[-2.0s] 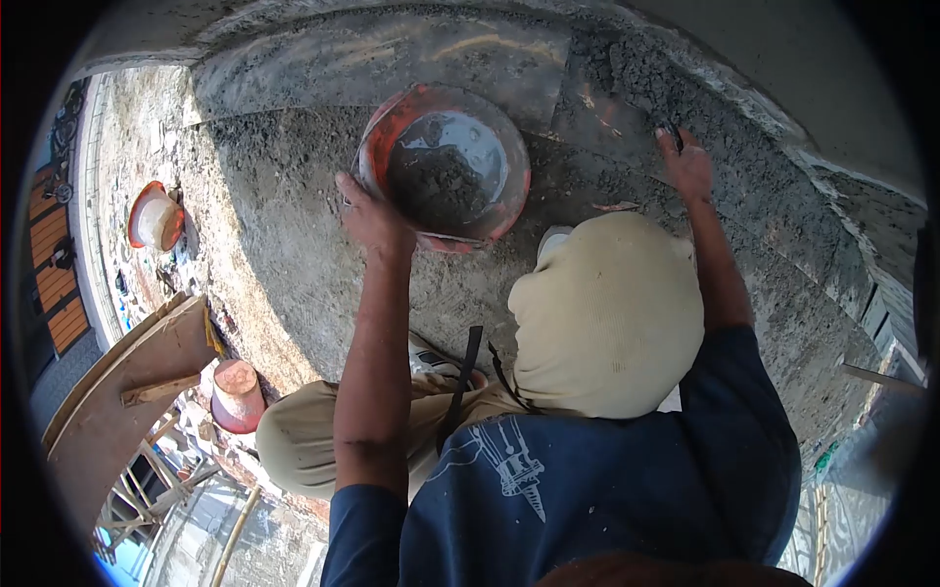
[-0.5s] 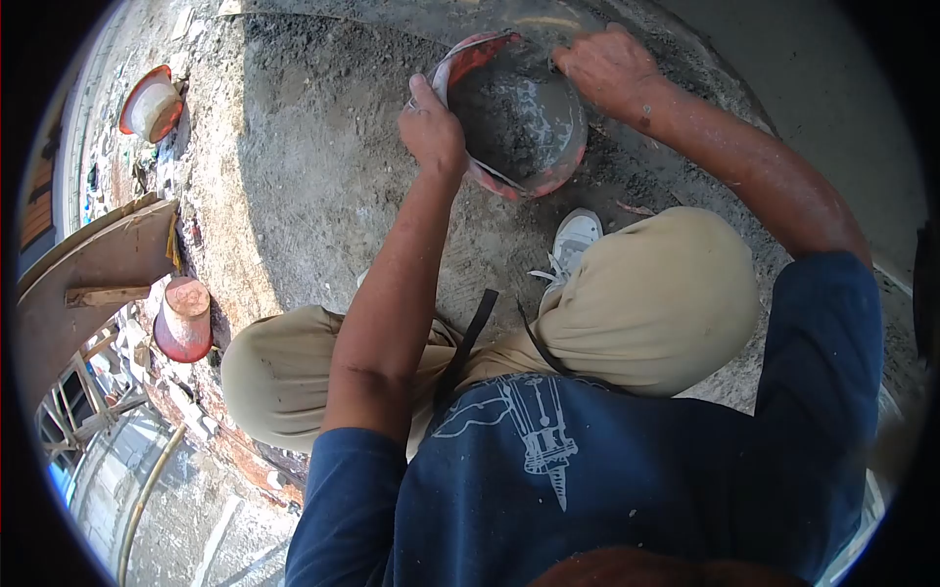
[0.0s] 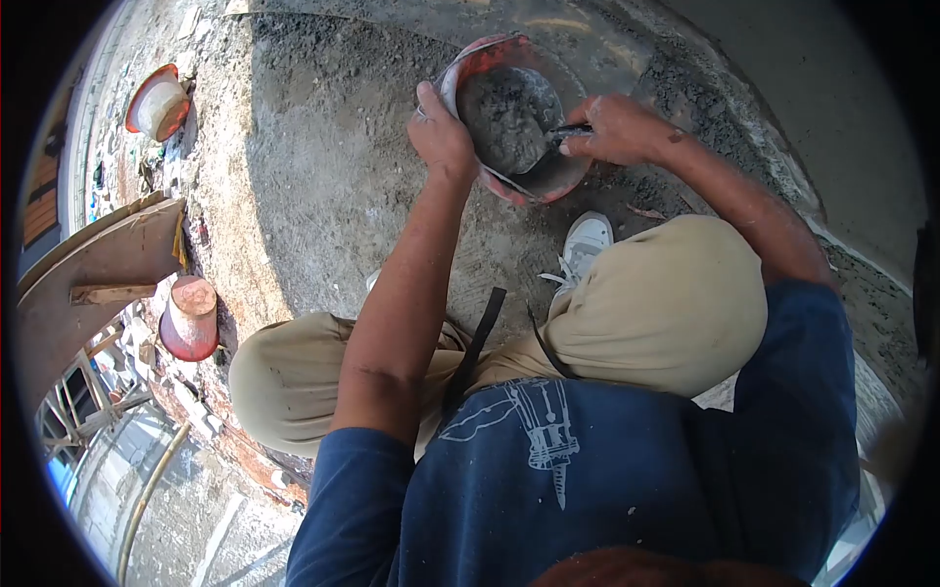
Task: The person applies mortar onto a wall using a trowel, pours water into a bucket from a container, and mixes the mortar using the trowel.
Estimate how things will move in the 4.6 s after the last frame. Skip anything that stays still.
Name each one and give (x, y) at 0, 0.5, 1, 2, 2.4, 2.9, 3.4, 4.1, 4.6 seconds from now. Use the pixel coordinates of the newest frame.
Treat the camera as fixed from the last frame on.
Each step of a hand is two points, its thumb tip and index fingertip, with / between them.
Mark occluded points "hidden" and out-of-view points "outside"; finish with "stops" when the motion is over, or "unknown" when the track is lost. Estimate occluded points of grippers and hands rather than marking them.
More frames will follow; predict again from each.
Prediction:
black-handled trowel: (538, 136) (524, 86) (512, 82) (534, 120) (530, 119) (542, 149) (533, 75) (518, 110) (527, 135)
left hand: (422, 85)/(450, 96) (415, 91)/(447, 102) (419, 91)/(447, 103) (413, 95)/(446, 103) (409, 100)/(441, 108) (405, 96)/(438, 104) (415, 95)/(439, 112) (412, 97)/(445, 103) (415, 99)/(447, 108)
right hand: (574, 149)/(572, 126) (572, 82)/(563, 77) (559, 84)/(550, 75) (587, 122)/(575, 104) (579, 122)/(560, 97) (585, 156)/(572, 129) (589, 92)/(574, 74) (557, 137)/(551, 111) (579, 145)/(560, 124)

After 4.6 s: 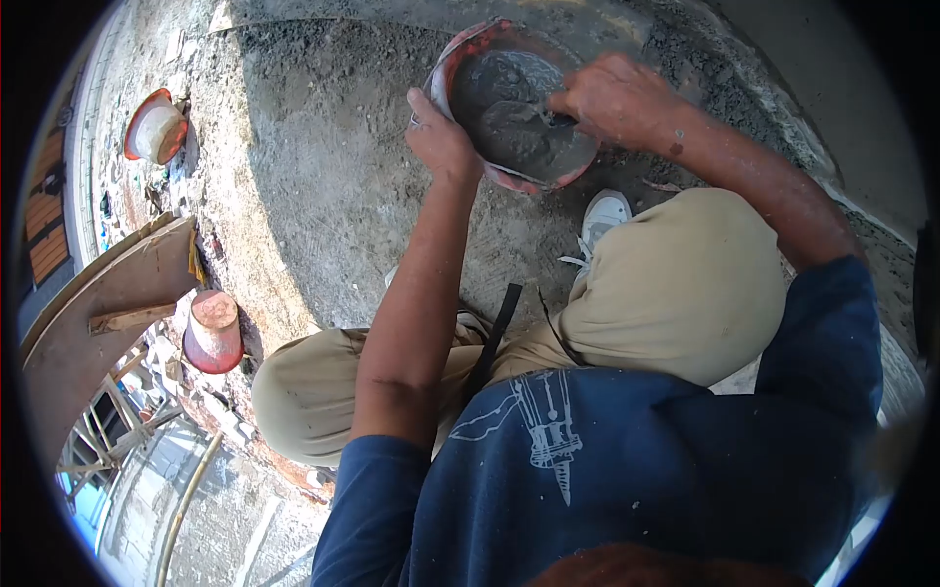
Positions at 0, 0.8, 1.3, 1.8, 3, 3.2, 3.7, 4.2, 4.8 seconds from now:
red mortar bucket with wire handle: (517, 107) (516, 106) (513, 105) (511, 107) (505, 79) hidden hidden hidden hidden
black-handled trowel: (532, 117) (557, 104) (525, 112) (536, 93) outside hidden hidden hidden hidden
left hand: (411, 92)/(447, 98) (411, 94)/(445, 98) (413, 86)/(447, 90) (406, 91)/(440, 99) (419, 204)/(452, 194) unknown
right hand: (588, 124)/(566, 103) (593, 115)/(588, 100) (570, 118)/(554, 94) (602, 99)/(577, 76) (728, 23)/(731, 22) unknown

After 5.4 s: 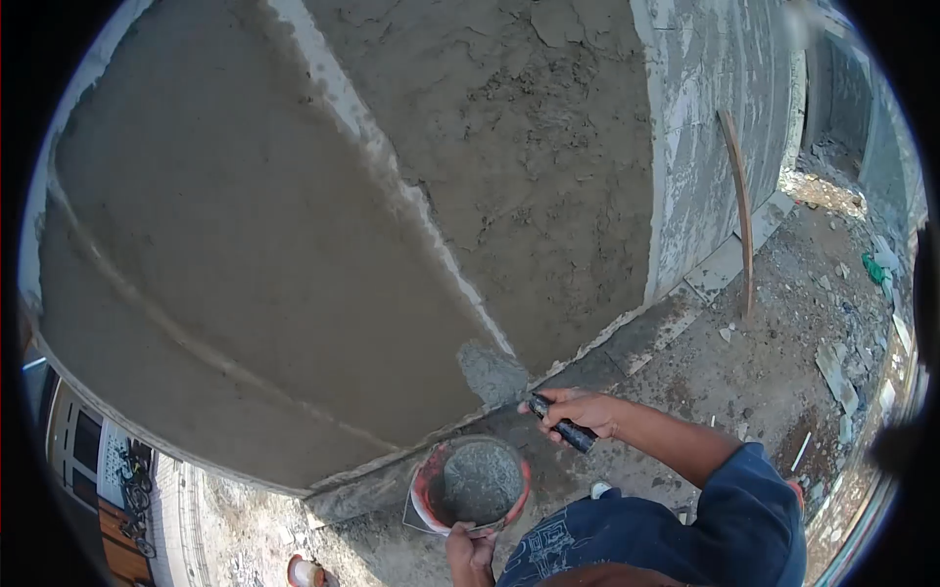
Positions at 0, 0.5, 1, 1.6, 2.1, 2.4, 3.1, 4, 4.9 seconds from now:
red mortar bucket with wire handle: (472, 486) (405, 550) (405, 515) (432, 412) (439, 430) (416, 458) (407, 465) (429, 388) (415, 446)
black-handled trowel: (514, 389) (899, 198) (671, 124) (465, 404) (451, 420) (519, 253) (771, 107) (454, 403) (570, 167)
left hand: (468, 525)/(475, 515) (403, 567)/(410, 563) (417, 500)/(423, 496) (431, 447)/(432, 441) (432, 469)/(440, 460) (416, 471)/(424, 468) (410, 451)/(418, 448) (431, 419)/(428, 412) (420, 443)/(427, 438)
right hand: (546, 415)/(523, 404) (864, 164)/(882, 168) (624, 139)/(648, 135) (493, 404)/(479, 394) (486, 426)/(473, 425) (530, 309)/(523, 279) (706, 80)/(754, 107) (474, 402)/(468, 393) (561, 213)/(564, 188)

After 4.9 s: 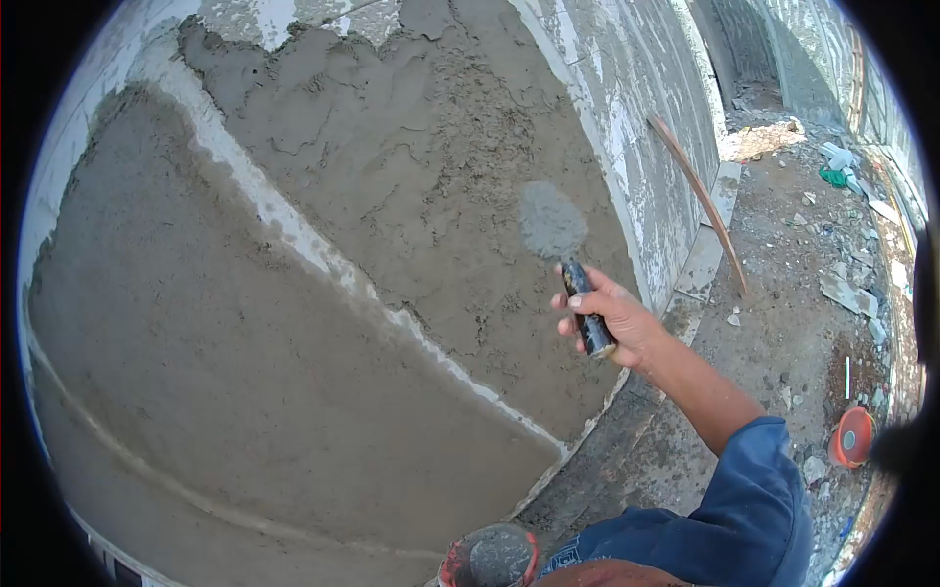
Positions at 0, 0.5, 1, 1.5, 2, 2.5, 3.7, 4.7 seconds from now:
red mortar bucket with wire handle: (489, 558) (485, 545) (482, 532) (478, 529) (496, 561) (499, 583) hidden (549, 497)
black-handled trowel: (562, 249) (448, 261) (360, 273) (508, 510) (523, 563) (501, 415) hidden (575, 500)
left hand: (494, 554)/(498, 546) (488, 543)/(491, 537) (489, 552)/(491, 547) (489, 562)/(483, 555) outside/(503, 586) outside unknown

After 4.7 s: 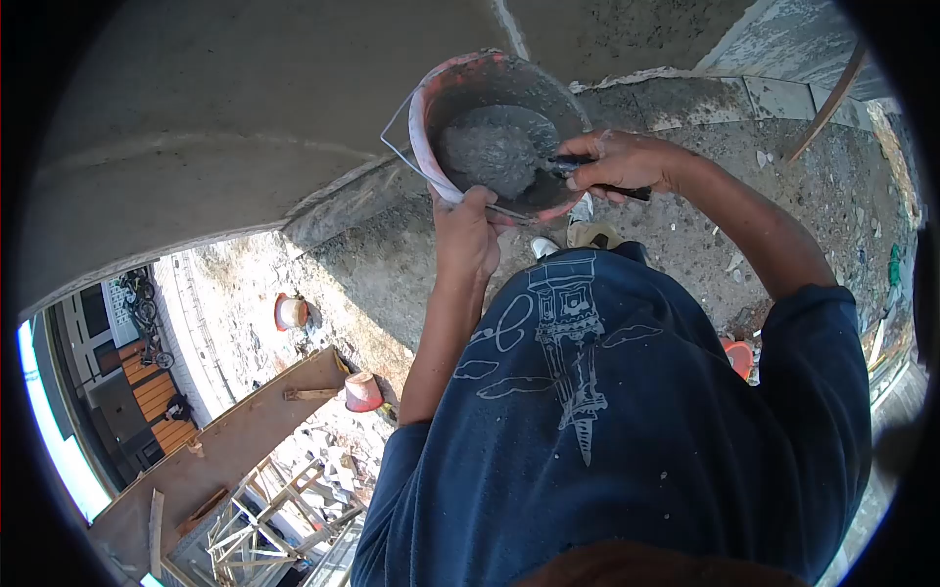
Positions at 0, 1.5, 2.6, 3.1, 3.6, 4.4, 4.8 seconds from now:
red mortar bucket with wire handle: (499, 138) hidden hidden hidden (632, 39) outside outside
black-handled trowel: (529, 163) hidden hidden hidden hidden outside outside
left hand: (487, 187)/(481, 172) (523, 47)/(528, 51) (609, 41)/(606, 43) unknown

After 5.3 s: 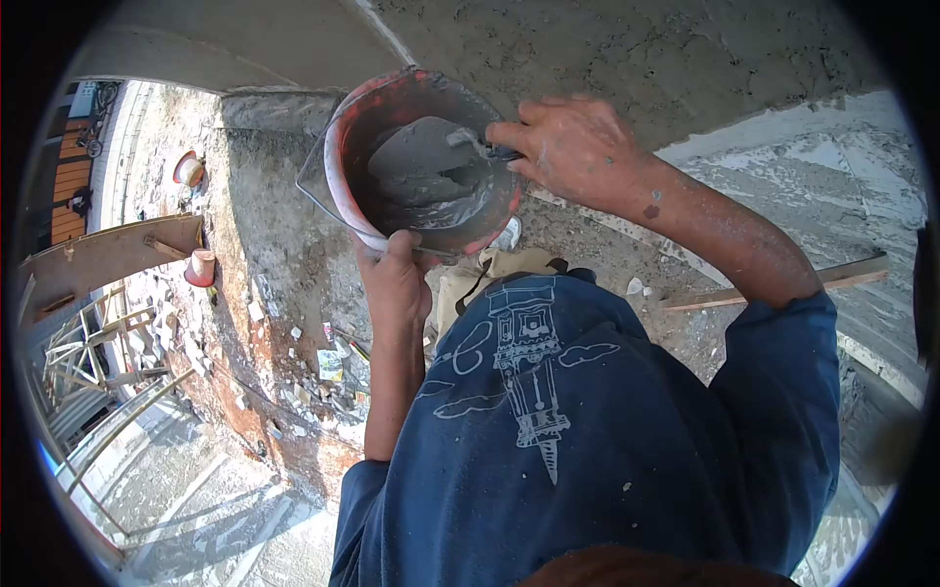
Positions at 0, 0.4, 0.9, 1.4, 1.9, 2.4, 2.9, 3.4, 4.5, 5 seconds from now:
red mortar bucket with wire handle: (426, 164) (483, 303) (511, 468) (604, 402) (662, 411) (567, 464) (576, 406) (604, 285) (558, 370) (577, 285)
black-handled trowel: (452, 148) (517, 312) (550, 472) (782, 148) (664, 371) (607, 472) (573, 159) (628, 228) (532, 191) (591, 231)
left hand: (413, 230)/(396, 197) (480, 364)/(452, 341) (531, 506)/(529, 500) (622, 446)/(612, 439) (664, 447)/(628, 439) (589, 490)/(580, 488) (601, 436)/(595, 428) (625, 336)/(597, 328) (584, 391)/(567, 393) (600, 325)/(575, 321)
right hand: (524, 162)/(505, 135) (548, 323)/(535, 294) (582, 449)/(560, 442) (819, 186)/(805, 156) (699, 355)/(686, 350) (632, 459)/(612, 452) (592, 162)/(582, 160) (667, 217)/(655, 215) (552, 185)/(544, 185) (626, 216)/(615, 211)

